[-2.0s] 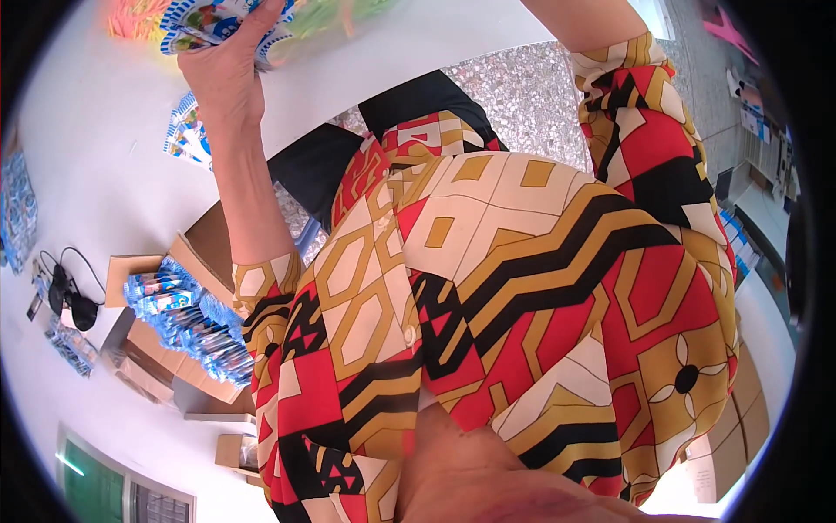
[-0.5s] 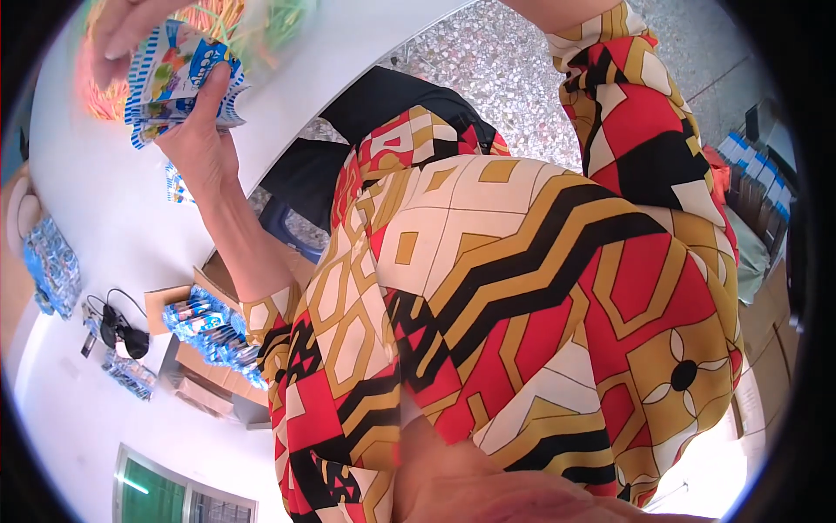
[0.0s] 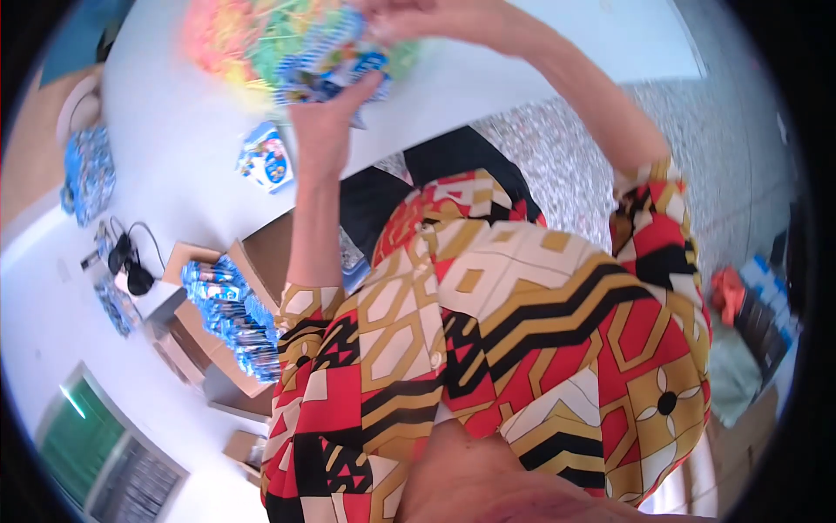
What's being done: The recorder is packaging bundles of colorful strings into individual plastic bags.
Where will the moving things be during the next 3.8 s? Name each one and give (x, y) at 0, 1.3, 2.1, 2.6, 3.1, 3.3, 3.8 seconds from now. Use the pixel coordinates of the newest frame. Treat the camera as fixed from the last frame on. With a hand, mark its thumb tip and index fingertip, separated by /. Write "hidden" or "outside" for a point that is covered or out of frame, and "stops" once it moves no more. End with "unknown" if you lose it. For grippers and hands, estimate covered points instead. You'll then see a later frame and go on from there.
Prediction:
stack of empty blue-and-white bags: (324, 68) (319, 91) (312, 87) (294, 102) (297, 101) (289, 105) (302, 108)
blue-and-white printed bag: (350, 52) outside outside stops
blue-and-white printed bag: hidden hidden (346, 80) (353, 79) (343, 87) (328, 92) (343, 101)
left hand: (358, 86)/(332, 59) (343, 80)/(335, 70) (359, 79)/(345, 62) (343, 91)/(324, 66) (353, 97)/(331, 71) (345, 96)/(322, 73) (355, 105)/(332, 86)
right hand: (353, 34)/(331, 23) outside (348, 59)/(356, 54) (346, 61)/(351, 54) (338, 64)/(315, 43) (334, 66)/(310, 46) (347, 87)/(337, 81)

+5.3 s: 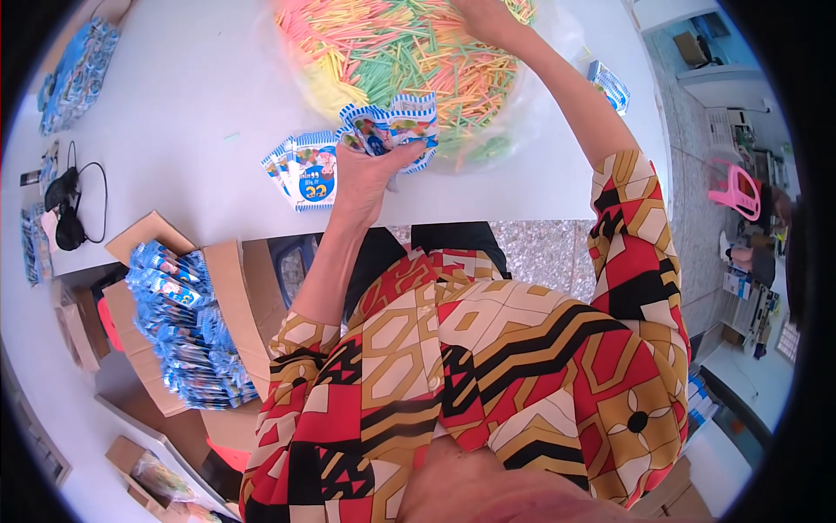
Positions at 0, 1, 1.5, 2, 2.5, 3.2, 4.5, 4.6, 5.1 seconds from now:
stack of empty blue-and-white bags: (367, 132) (373, 118) (388, 111) (378, 98) (379, 104) hidden (387, 128) (390, 127) (409, 122)
blue-and-white printed bag: (413, 131) (423, 119) (437, 120) (428, 104) (429, 114) hidden (567, 110) (560, 119) (575, 99)
small bundle of colorful strings: hidden (468, 45) (463, 62) (433, 71) (438, 83) hidden hidden hidden hidden
left hand: (422, 148)/(405, 119) (424, 138)/(412, 112) (436, 131)/(425, 107) (434, 118)/(418, 89) (432, 121)/(417, 95) unknown
right hand: (462, 15)/(460, 11) (499, 43)/(488, 43) (456, 88)/(455, 83) (435, 54)/(427, 57) (453, 62)/(439, 60) (483, 52)/(471, 37) (586, 123)/(587, 113) (577, 128)/(577, 118) (591, 97)/(590, 92)

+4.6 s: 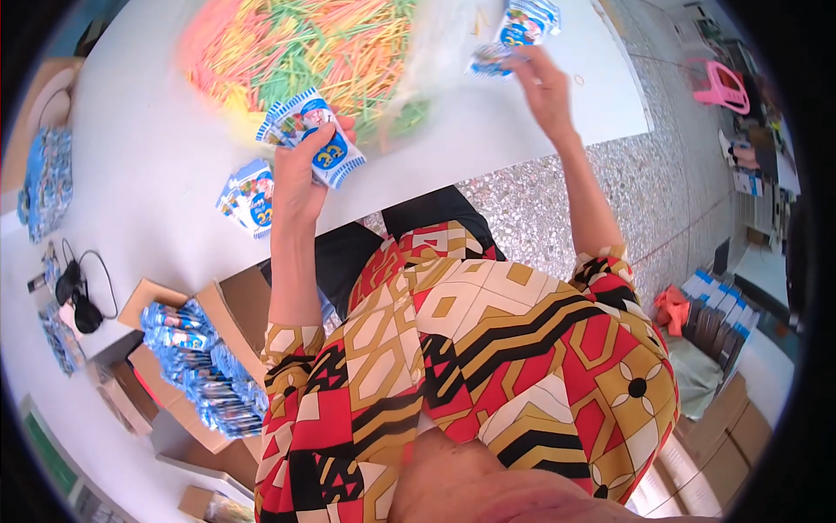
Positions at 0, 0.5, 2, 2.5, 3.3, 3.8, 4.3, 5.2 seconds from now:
stack of empty blue-and-white bags: (311, 136) (326, 125) (294, 137) (295, 145) (302, 146) (292, 145) (284, 155) (287, 153)
blue-and-white printed bag: (495, 60) (515, 33) (487, 25) stops
blue-and-white printed bag: hidden hidden (336, 126) (343, 130) (351, 148) (342, 122) (333, 129) (338, 129)
left hand: (328, 124)/(329, 112) (352, 121)/(343, 103) (347, 134)/(325, 122) (347, 140)/(328, 126) (344, 139)/(334, 129) (341, 138)/(327, 124) (335, 141)/(323, 125) (343, 141)/(325, 119)
right hand: (516, 64)/(513, 54) (531, 26)/(529, 21) (345, 101)/(327, 77) (355, 109)/(344, 88) (330, 134)/(328, 122) outside (359, 16)/(358, 13) (351, 0)/outside

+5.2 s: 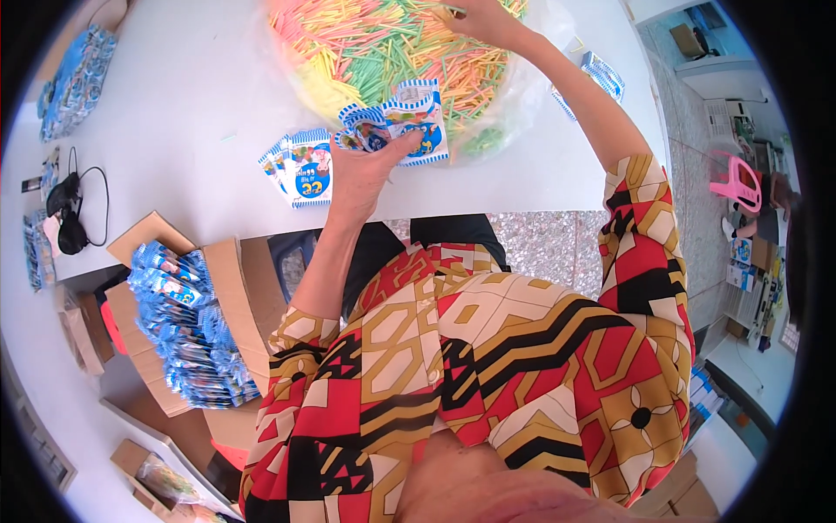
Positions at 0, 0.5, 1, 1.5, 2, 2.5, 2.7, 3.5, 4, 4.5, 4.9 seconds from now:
stack of empty blue-and-white bags: (362, 129) (358, 121) (372, 112) (377, 102) (379, 90) (366, 98) (369, 100) (363, 99) (369, 110) (382, 121) (395, 112)
blue-and-white printed bag: (418, 124) (413, 116) (417, 113) (422, 110) (427, 97) (419, 103) (418, 107) (425, 99) (521, 77) (566, 98) (569, 95)
small bundle of colorful strings: (445, 12) (455, 16) (451, 46) (428, 62) (425, 60) (419, 66) (418, 66) hidden hidden hidden hidden
left hand: (420, 136)/(407, 112) (413, 130)/(399, 110) (418, 119)/(407, 105) (422, 113)/(411, 97) (423, 99)/(410, 81) (417, 105)/(405, 86) (415, 108)/(405, 89) (418, 110)/(402, 84) (400, 103)/(401, 95) (405, 107)/(409, 102) (427, 109)/(421, 100)
right hand: (448, 15)/(449, 8) (454, 23)/(448, 14) (443, 66)/(437, 52) (426, 57)/(424, 59) (440, 35)/(426, 35) (454, 24)/(423, 10) (435, 40)/(400, 23) (453, 75)/(441, 67) (539, 77)/(531, 67) (581, 97)/(582, 91) (557, 77)/(562, 64)

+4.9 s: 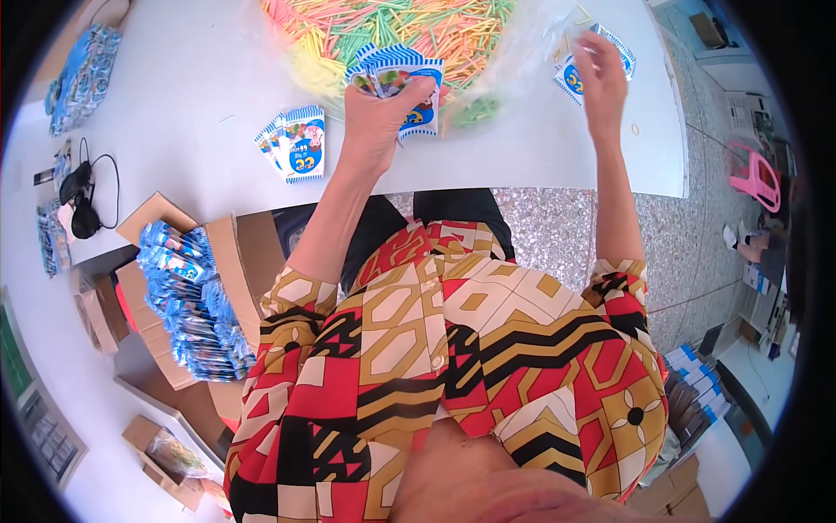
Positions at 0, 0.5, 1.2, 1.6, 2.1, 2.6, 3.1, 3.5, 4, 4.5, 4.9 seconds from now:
stack of empty blue-and-white bags: (396, 86) (355, 86) (366, 89) (358, 91) (361, 99) (375, 99) (378, 102) (346, 85) stops
blue-and-white printed bag: hidden (417, 98) (424, 97) (411, 96) (412, 103) (419, 108) (427, 115) (404, 79) stops
left hand: (430, 83)/(424, 73) (413, 95)/(404, 73) (419, 103)/(406, 75) (415, 99)/(399, 74) (418, 105)/(400, 89) (421, 109)/(403, 104) (424, 109)/(415, 102) (403, 91)/(390, 66) (399, 88)/(386, 64) (403, 88)/(390, 64) (404, 92)/(393, 67)
right hand: (575, 54)/(580, 41) (430, 66)/(431, 60) (420, 76)/(413, 64) (428, 75)/(433, 47) (435, 71)/(437, 54) (440, 97)/(435, 82) (426, 102)/(423, 91) outside outside outside outside

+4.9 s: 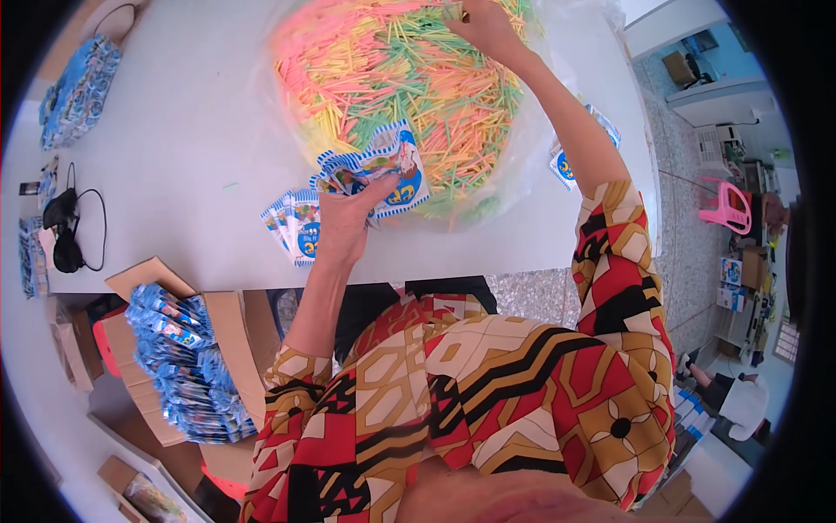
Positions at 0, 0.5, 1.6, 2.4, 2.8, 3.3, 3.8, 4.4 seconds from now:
stack of empty blue-and-white bags: (338, 175) (344, 171) (376, 172) (361, 166) (355, 163) (352, 168) (358, 171) (377, 186)
blue-and-white printed bag: (397, 169) (403, 171) (421, 188) (419, 181) (415, 178) (421, 182) (449, 151) (544, 145)
small bundle of green and yellow strings: (455, 16) (453, 79) (446, 137) (416, 128) (404, 119) (408, 120) hidden hidden
left hand: (395, 180)/(384, 155) (400, 177)/(389, 153) (416, 178)/(411, 166) (413, 173)/(399, 148) (408, 175)/(394, 145) (406, 177)/(389, 147) (392, 164)/(392, 156) (391, 170)/(395, 166)
right hand: (459, 21)/(466, 21) (447, 83)/(452, 80) (429, 156)/(426, 142) (428, 114)/(413, 109) (434, 117)/(405, 99) (444, 125)/(410, 94) (471, 135)/(462, 134) (555, 138)/(552, 137)

